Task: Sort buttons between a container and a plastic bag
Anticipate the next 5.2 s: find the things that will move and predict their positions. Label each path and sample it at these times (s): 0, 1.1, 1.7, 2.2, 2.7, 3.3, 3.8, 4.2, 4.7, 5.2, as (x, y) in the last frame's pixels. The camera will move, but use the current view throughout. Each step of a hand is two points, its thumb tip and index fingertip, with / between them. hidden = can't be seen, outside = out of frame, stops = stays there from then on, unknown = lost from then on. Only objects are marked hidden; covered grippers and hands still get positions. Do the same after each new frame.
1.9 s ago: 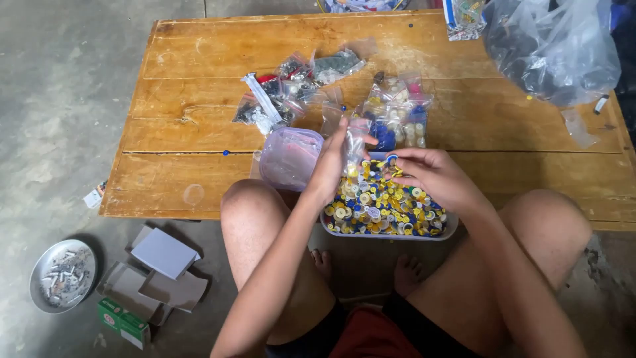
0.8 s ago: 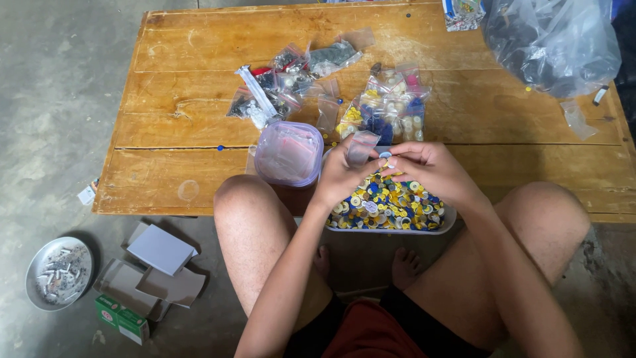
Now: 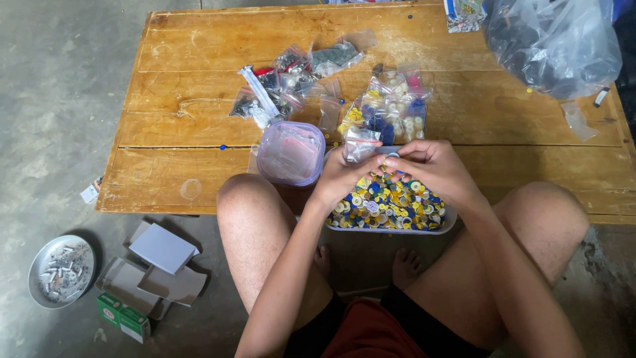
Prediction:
small clear zip bag: (360, 145) (360, 148) (359, 147) (380, 158) (350, 148) (353, 152) (358, 148) (356, 145) (356, 147) (360, 151)
blue-grey button: (393, 156) (397, 157) (394, 181) (394, 181) hidden hidden hidden hidden hidden hidden
small yellow button: hidden (387, 162) (386, 156) (399, 140) hidden hidden hidden hidden hidden hidden
left hand: (387, 159)/(382, 154) (388, 156)/(382, 155) (387, 151)/(381, 146) (376, 141)/(393, 149) (328, 124)/(369, 134) (338, 130)/(371, 130) (343, 129)/(373, 134) (338, 126)/(372, 135) (354, 132)/(364, 131) (367, 140)/(368, 133)
right hand: (388, 164)/(389, 160) (391, 164)/(388, 156) (390, 162)/(385, 153) (403, 146)/(401, 135) (399, 174)/(401, 168) (388, 171)/(388, 169) (388, 172)/(386, 170) (380, 174)/(379, 173) (375, 188)/(375, 187) (377, 184)/(375, 185)

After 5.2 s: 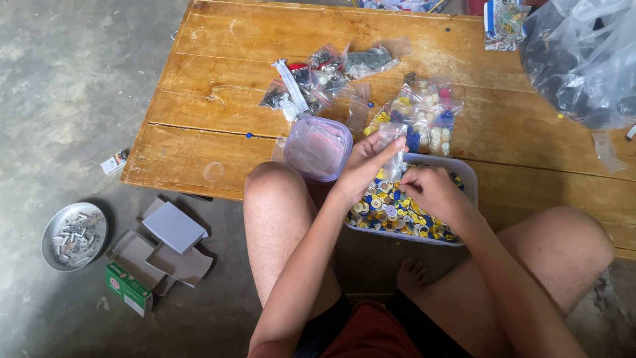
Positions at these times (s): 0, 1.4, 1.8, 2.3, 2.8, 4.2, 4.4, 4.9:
small clear zip bag: (393, 149) (399, 142) (400, 154) (391, 155) (383, 148) (387, 142) (382, 143) (380, 143)
left hand: (402, 139)/(402, 133) (407, 144)/(402, 123) (413, 150)/(408, 135) (408, 143)/(405, 135) (402, 138)/(399, 135) (380, 125)/(397, 123) (371, 121)/(394, 122) (372, 121)/(393, 125)
right hand: (403, 185)/(400, 185) (406, 188)/(407, 183) (404, 185)/(406, 184) (414, 180)/(409, 175) (419, 177)/(417, 173) (419, 175)/(413, 169) (418, 175)/(411, 168) (406, 178)/(401, 172)

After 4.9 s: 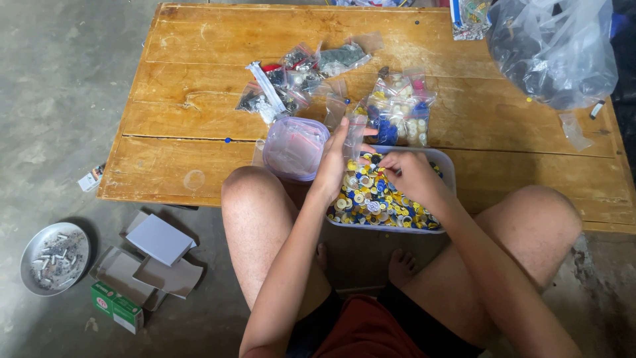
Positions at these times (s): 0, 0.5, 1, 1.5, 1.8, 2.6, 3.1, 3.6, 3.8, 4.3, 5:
small clear zip bag: (354, 138) (359, 140) (358, 139) (362, 145) (365, 149) (381, 158) (371, 146) (366, 144) (368, 146) (365, 145) (379, 155)
small yellow button: hidden hidden hidden hidden hidden hidden hidden hidden hidden (384, 158) (393, 144)
left hand: (344, 117)/(366, 120) (355, 121)/(370, 122) (373, 138)/(372, 133) (368, 128)/(374, 135) (381, 158)/(378, 144) (383, 139)/(392, 158) (365, 123)/(383, 153) (360, 123)/(382, 138) (362, 119)/(385, 146) (364, 124)/(383, 132) (397, 162)/(392, 138)
right hand: (384, 171)/(379, 165) (378, 172)/(376, 166) (383, 172)/(378, 166) (377, 175)/(375, 170) (379, 166)/(377, 163) (396, 150)/(392, 142) (411, 145)/(397, 133) (383, 171)/(383, 166) (381, 169)/(380, 166) (391, 164)/(385, 159) (401, 145)/(396, 135)

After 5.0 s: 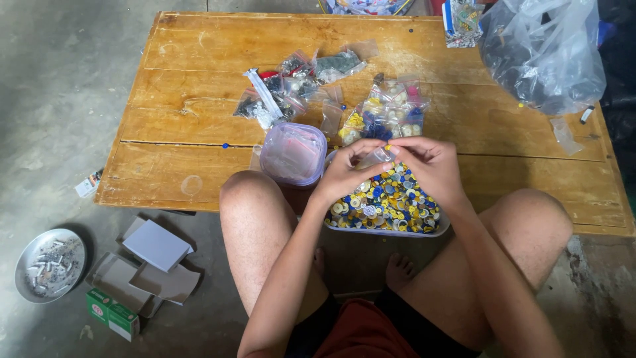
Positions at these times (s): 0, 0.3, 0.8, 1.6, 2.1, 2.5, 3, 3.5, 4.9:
small clear zip bag: (374, 159) (376, 155) (363, 149) (356, 145) (382, 156) (383, 158) (379, 158) (352, 142) (357, 144)
left hand: (392, 165)/(386, 142) (389, 163)/(383, 139) (363, 129)/(375, 129) (347, 122)/(367, 130) (386, 149)/(388, 149) (389, 154)/(391, 150) (385, 148)/(391, 150) (360, 141)/(361, 133) (379, 143)/(367, 131)
right hand: (395, 148)/(390, 139) (400, 146)/(399, 135) (405, 152)/(397, 144) (397, 168)/(393, 167) (402, 150)/(400, 138) (398, 152)/(395, 142) (398, 153)/(392, 144) (397, 175)/(394, 170) (373, 200)/(375, 177)

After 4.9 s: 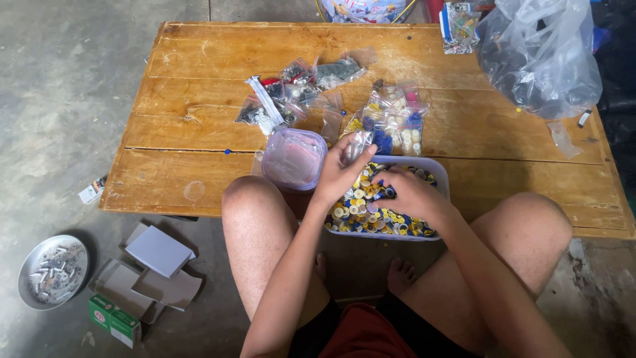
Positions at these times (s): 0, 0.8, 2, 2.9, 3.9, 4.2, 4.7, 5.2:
small clear zip bag: (356, 148) (354, 149) (346, 148) (347, 153) (349, 156) (352, 155) (351, 156) (369, 164)
small yellow button: hidden hidden hidden hidden hidden hidden (370, 174) (385, 154)
left hand: (377, 147)/(365, 136) (358, 135)/(360, 130) (344, 130)/(353, 130) (345, 135)/(355, 137) (339, 135)/(358, 147) (344, 134)/(360, 145) (345, 134)/(367, 148) (385, 168)/(382, 150)
right hand: (373, 203)/(374, 181) (384, 180)/(379, 173) (389, 184)/(385, 180) (363, 188)/(363, 181) (381, 185)/(374, 176) (371, 193)/(369, 188) (380, 174)/(374, 173) (390, 152)/(384, 149)

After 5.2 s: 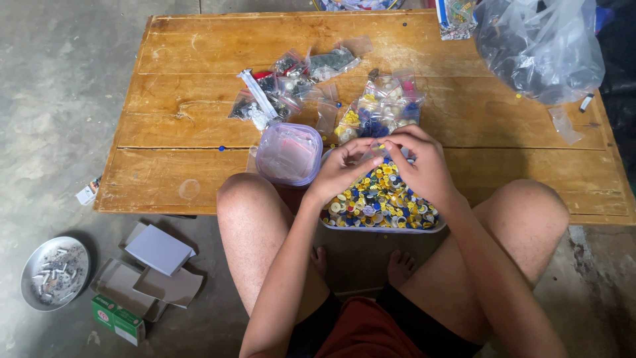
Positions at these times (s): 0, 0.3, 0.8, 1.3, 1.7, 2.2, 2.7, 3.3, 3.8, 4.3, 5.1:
small clear zip bag: (366, 156) (350, 144) (349, 146) (349, 144) (352, 143) (358, 145) (359, 144) (363, 149) (359, 147) stops
left hand: (382, 160)/(378, 141) (346, 124)/(364, 127) (351, 132)/(357, 129) (343, 129)/(357, 135) (346, 126)/(361, 133) (352, 130)/(365, 136) (353, 128)/(365, 136) (362, 136)/(367, 139) (368, 138)/(366, 136) (370, 137)/(369, 135) (356, 129)/(367, 135)
right hand: (387, 143)/(381, 141) (392, 157)/(383, 154) (380, 175)/(375, 173) (385, 165)/(380, 161) (389, 166)/(384, 162) (390, 166)/(385, 159) (385, 171)/(383, 168) (375, 180)/(376, 170) (376, 177)/(376, 169) (375, 177)/(376, 170) (372, 184)/(373, 171)

